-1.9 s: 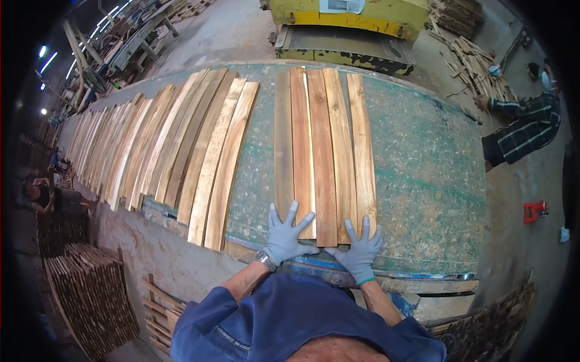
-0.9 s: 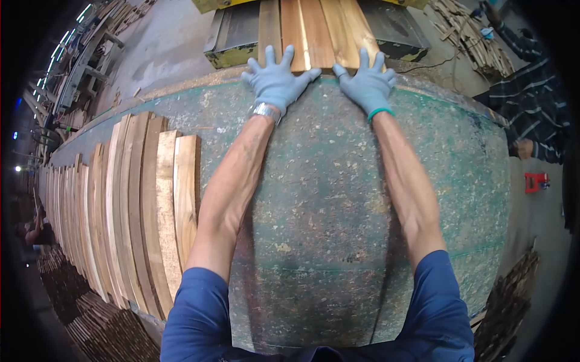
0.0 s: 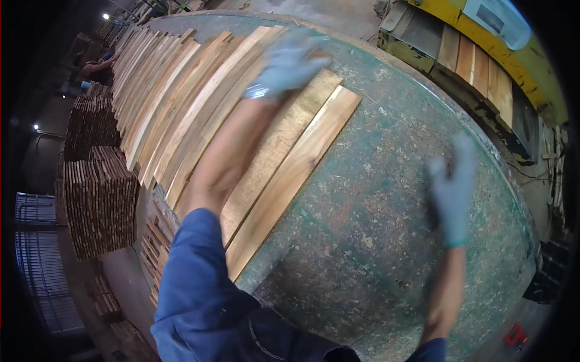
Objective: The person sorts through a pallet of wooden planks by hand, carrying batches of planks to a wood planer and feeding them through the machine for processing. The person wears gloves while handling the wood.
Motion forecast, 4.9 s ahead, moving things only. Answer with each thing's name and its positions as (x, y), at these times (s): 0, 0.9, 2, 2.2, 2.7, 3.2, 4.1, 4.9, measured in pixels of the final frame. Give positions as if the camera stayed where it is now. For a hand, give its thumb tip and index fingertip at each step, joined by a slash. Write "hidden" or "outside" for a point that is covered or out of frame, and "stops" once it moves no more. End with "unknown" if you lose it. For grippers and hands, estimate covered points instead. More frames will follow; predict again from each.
batch of brown and pale wooden planks: (267, 158) (336, 236) (347, 264) (351, 257) (308, 311) (281, 300) (350, 270) (330, 274)
narrow brown wooden plank: (213, 113) (282, 171) (263, 178) (274, 182) (161, 226) (176, 277) hidden hidden
pale wooden plank: (199, 104) (199, 104) (199, 104) (199, 104) (199, 104) (199, 104) (199, 104) (275, 145)
left hand: (331, 60)/(321, 36) (277, 203)/(256, 175) (253, 220)/(236, 190) (270, 229)/(248, 194) (154, 284)/(134, 246) (189, 305)/(177, 298) (142, 208)/(131, 197) (238, 226)/(223, 197)
right hand: (439, 159)/(458, 137) (299, 333)/(324, 320) (316, 354)/(343, 348) (323, 346)/(344, 333) (267, 351)/(278, 354) (264, 302)/(254, 293) (350, 340)/(376, 341) (324, 330)/(351, 335)

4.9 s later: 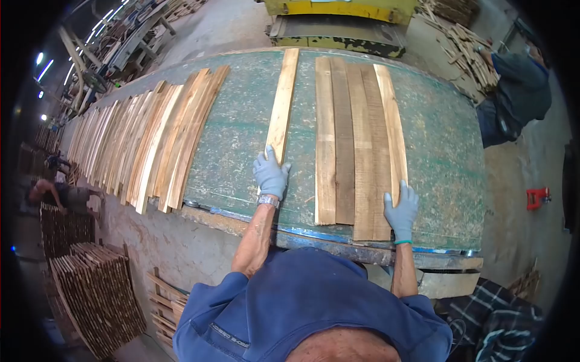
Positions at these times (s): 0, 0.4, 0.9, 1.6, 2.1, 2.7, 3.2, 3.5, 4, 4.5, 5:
batch of brown and pale wooden planks: (361, 145) (364, 144) (344, 126) (324, 64) (320, 27) (316, 28) (295, 23) (239, 22) stops
pale wooden plank: (280, 116) (286, 120) (282, 117) (279, 70) (288, 32) (288, 30) (276, 23) (276, 23) (276, 23) (276, 23) hidden
batch of seven mixed-tone wooden planks: (174, 136) (174, 136) (174, 136) (174, 136) (174, 136) (174, 136) (174, 136) (174, 136) (178, 139) (179, 139) (206, 134)
left hand: (286, 164)/(267, 147) (278, 156)/(281, 153) (289, 171)/(273, 153) (303, 144)/(295, 115) (313, 62)/(306, 44) (316, 50)/(310, 37) (297, 41)/(290, 26) (148, 114)/(136, 118) (150, 132)/(140, 139) (152, 132)/(141, 139) (174, 127)/(165, 133)
right hand: (387, 196)/(405, 182) (388, 195)/(405, 182) (353, 179)/(370, 164) (324, 148)/(342, 123) (329, 62)/(340, 45) (329, 49)/(337, 37) (330, 43)/(336, 31) (318, 75)/(321, 59) (189, 167)/(185, 150) (200, 172)/(195, 153) (210, 197)/(212, 172)

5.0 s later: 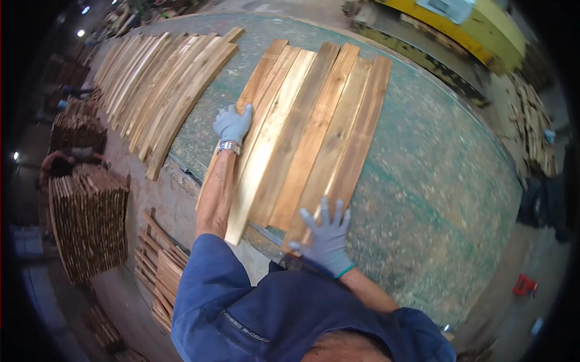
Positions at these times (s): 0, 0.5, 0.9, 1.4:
batch of seven mixed-tone wooden planks: (295, 136) (383, 176) (389, 167) (397, 145)
left hand: (250, 108)/(232, 109) (320, 229)/(327, 189) (321, 258)/(328, 222) (346, 229)/(358, 191)
right hand: (294, 243)/(304, 211) (374, 281)/(400, 262) (365, 261)/(395, 247) (374, 235)/(407, 211)

